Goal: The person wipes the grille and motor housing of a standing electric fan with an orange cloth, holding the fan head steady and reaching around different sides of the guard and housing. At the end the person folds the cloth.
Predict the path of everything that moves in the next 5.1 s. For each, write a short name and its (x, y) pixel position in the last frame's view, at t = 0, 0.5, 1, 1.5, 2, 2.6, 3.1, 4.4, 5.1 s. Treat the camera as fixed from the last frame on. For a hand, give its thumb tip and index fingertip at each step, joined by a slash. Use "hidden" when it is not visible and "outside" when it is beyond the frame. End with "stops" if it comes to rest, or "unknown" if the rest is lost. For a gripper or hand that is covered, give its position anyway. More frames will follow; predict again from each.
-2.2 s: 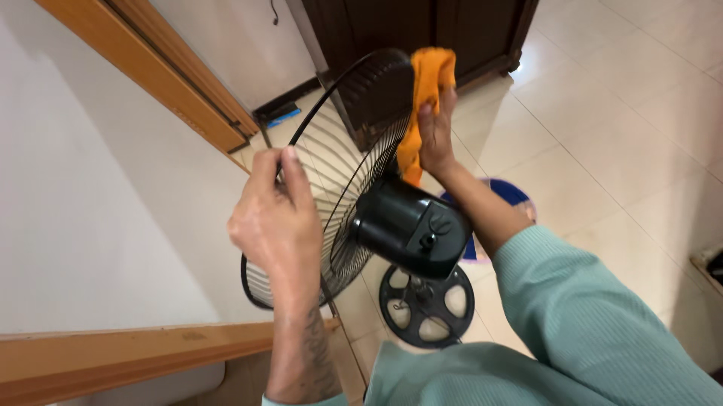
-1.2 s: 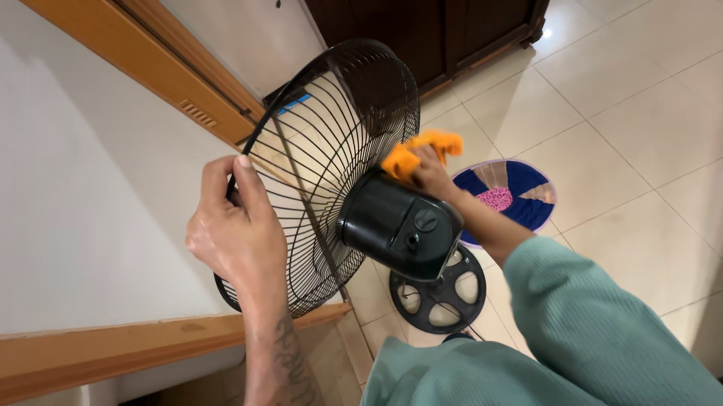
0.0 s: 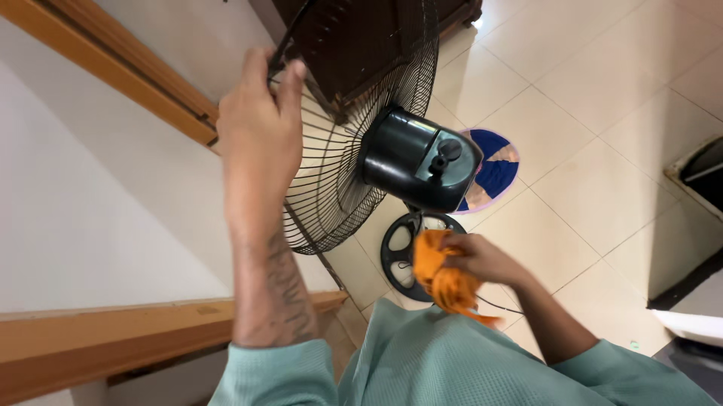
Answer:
orange cloth: (443, 274) (387, 197) (385, 197) (377, 240) (378, 87) (386, 223) (417, 110) (424, 110) (478, 227)
black standing fan: (390, 152) (387, 148) (382, 150) (393, 148) (416, 145) (396, 147) (383, 158) (389, 165) (397, 158)
left hand: (292, 70)/(277, 72) (310, 117)/(306, 131) (308, 118)/(308, 130) (308, 107)/(311, 119) (293, 122)/(314, 84) (297, 118)/(307, 74) (314, 123)/(326, 83) (328, 146)/(342, 110) (304, 154)/(319, 129)
right hand: (444, 258)/(440, 247) (377, 190)/(382, 170) (383, 177)/(379, 171) (378, 218)/(377, 207) (386, 124)/(395, 83) (370, 234)/(375, 221) (428, 117)/(441, 67) (424, 137)/(415, 107) (434, 127)/(418, 125)

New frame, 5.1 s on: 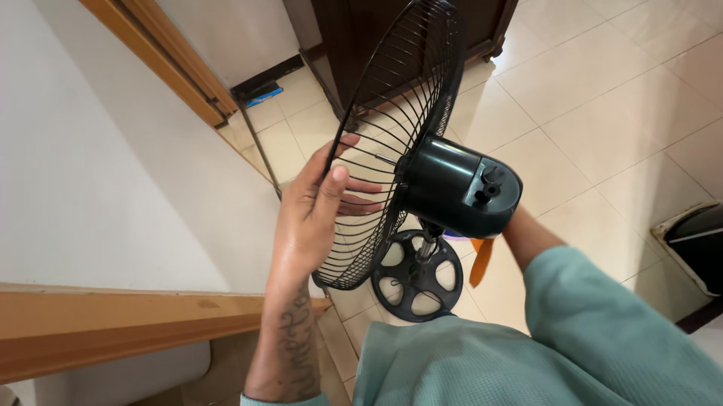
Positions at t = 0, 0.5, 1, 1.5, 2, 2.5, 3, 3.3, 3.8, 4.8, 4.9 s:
orange cloth: (481, 257) (514, 229) (497, 166) (506, 198) (560, 221) (497, 198) (495, 168) (502, 180) (503, 173) (504, 199) (527, 194)
left hand: (340, 162)/(354, 139) (351, 167)/(366, 141) (381, 156)/(395, 128) (397, 157)/(409, 135) (383, 151)/(395, 127) (367, 157)/(380, 138) (377, 160)/(389, 141) (384, 160)/(398, 142) (388, 156)/(399, 135) (379, 154)/(389, 135) (374, 155)/(385, 138)
right hand: (453, 153)/(436, 149) (565, 197)/(553, 184) (492, 189)/(496, 166) (508, 198)/(508, 170) (552, 170)/(545, 155) (493, 189)/(490, 175) (502, 181)/(489, 162) (516, 192)/(493, 177) (526, 192)/(492, 185) (529, 193)/(491, 192) (552, 167)/(522, 158)

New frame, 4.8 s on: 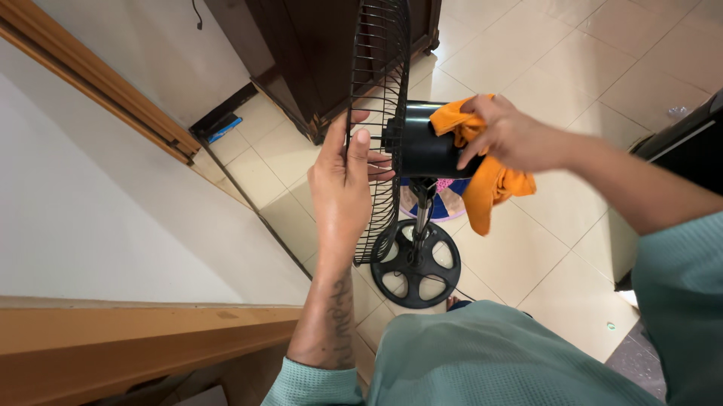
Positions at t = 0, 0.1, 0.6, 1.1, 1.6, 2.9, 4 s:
orange cloth: (480, 158) (499, 148) (437, 118) (458, 137) (479, 115) (484, 131) (460, 143)
left hand: (362, 129)/(366, 113) (358, 131)/(363, 117) (337, 150)/(342, 138) (329, 161)/(333, 147) (335, 164)/(337, 149) (350, 161)/(352, 146) (363, 151)/(363, 137)
right hand: (501, 147)/(467, 155) (514, 119)/(486, 117) (454, 124)/(447, 117) (449, 144)/(444, 139) (452, 103)/(443, 93) (458, 124)/(449, 128) (456, 161)/(464, 124)

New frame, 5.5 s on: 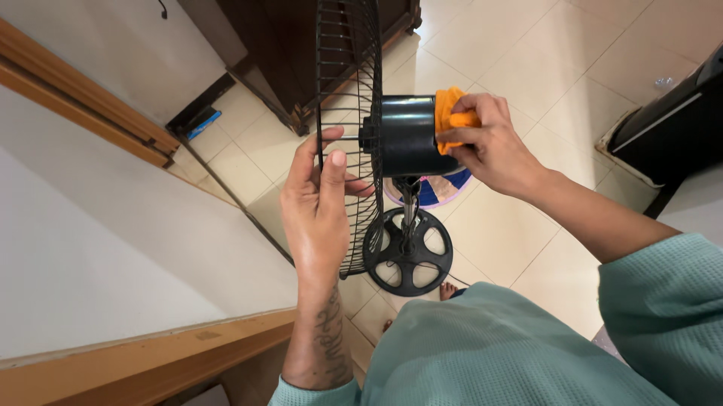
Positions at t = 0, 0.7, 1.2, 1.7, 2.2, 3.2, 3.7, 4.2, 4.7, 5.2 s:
orange cloth: (451, 120) (444, 107) (445, 118) (493, 58) (442, 145) (460, 169) (422, 137) (442, 144) (429, 153) (447, 178)
black standing fan: (399, 138) (397, 133) (399, 141) (394, 140) (385, 146) (385, 149) (381, 136) (375, 138) (375, 134) (392, 134)
left hand: (337, 153)/(339, 134) (339, 147)/(342, 129) (327, 153)/(331, 137) (309, 164)/(313, 147) (285, 185)/(288, 170) (276, 215)/(274, 202) (287, 182)/(289, 169) (295, 181)/(300, 168) (301, 178)/(305, 166) (324, 177)/(325, 163)
right hand: (457, 155)/(439, 143) (440, 165)/(435, 119) (446, 154)/(444, 150) outside (412, 123)/(403, 110) (465, 132)/(443, 125) (425, 137)/(431, 102) (440, 126)/(427, 117) (435, 141)/(435, 122) (438, 188)/(440, 162)

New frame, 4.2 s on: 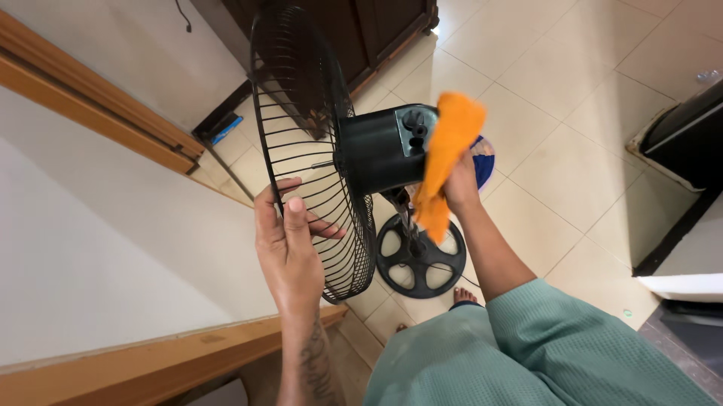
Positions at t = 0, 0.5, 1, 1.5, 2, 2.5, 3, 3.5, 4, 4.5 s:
orange cloth: (447, 152) (434, 161) (450, 187) (391, 148) (404, 152) (472, 195) (404, 113) (395, 225) (385, 157) (414, 236)
black standing fan: (368, 155) (368, 151) (384, 151) (366, 148) (372, 151) (378, 154) (379, 154) (374, 163) (372, 171) (378, 163)
left hand: (289, 198)/(297, 183) (295, 195)/(302, 181) (317, 194)/(321, 179) (324, 179)/(328, 167) (334, 175)/(337, 164) (312, 180)/(319, 168) (303, 189)/(310, 175) (292, 224)/(299, 211) (285, 240)/(288, 229) (274, 231)/(279, 220)
right hand: (445, 135)/(432, 125) (440, 149)/(441, 129) (442, 197)/(443, 172) (408, 149)/(409, 119) (423, 156)/(424, 116) (491, 167)/(482, 140) (413, 113)/(398, 97) (401, 126)/(383, 131) (402, 158)/(379, 165) (410, 198)/(401, 186)

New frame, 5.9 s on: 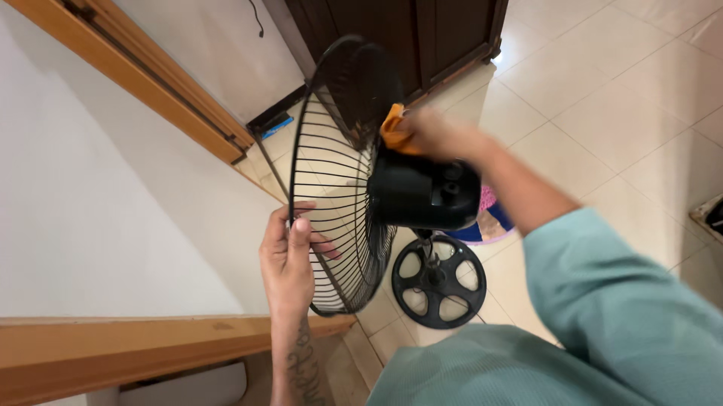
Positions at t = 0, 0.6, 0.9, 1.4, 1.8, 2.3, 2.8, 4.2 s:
orange cloth: (398, 130) (330, 150) (390, 169) (403, 252) (444, 251) (417, 194) (400, 236) (284, 243)
black standing fan: (398, 189) (396, 187) (388, 188) (394, 179) (403, 180) (401, 178) (392, 177) (421, 183)
left hand: (302, 216)/(313, 206) (307, 235)/(324, 239) (323, 224)/(335, 231) (318, 208)/(334, 215) (328, 202)/(345, 210) (342, 208)/(356, 213) (324, 200)/(339, 204) (271, 263)/(286, 238)
right hand: (406, 142)/(390, 130) (374, 196)/(348, 179) (362, 56)/(365, 34) (392, 253)/(387, 247) (451, 246)/(445, 245) (408, 242)/(400, 219) (398, 210)/(385, 201) (452, 218)/(456, 190)

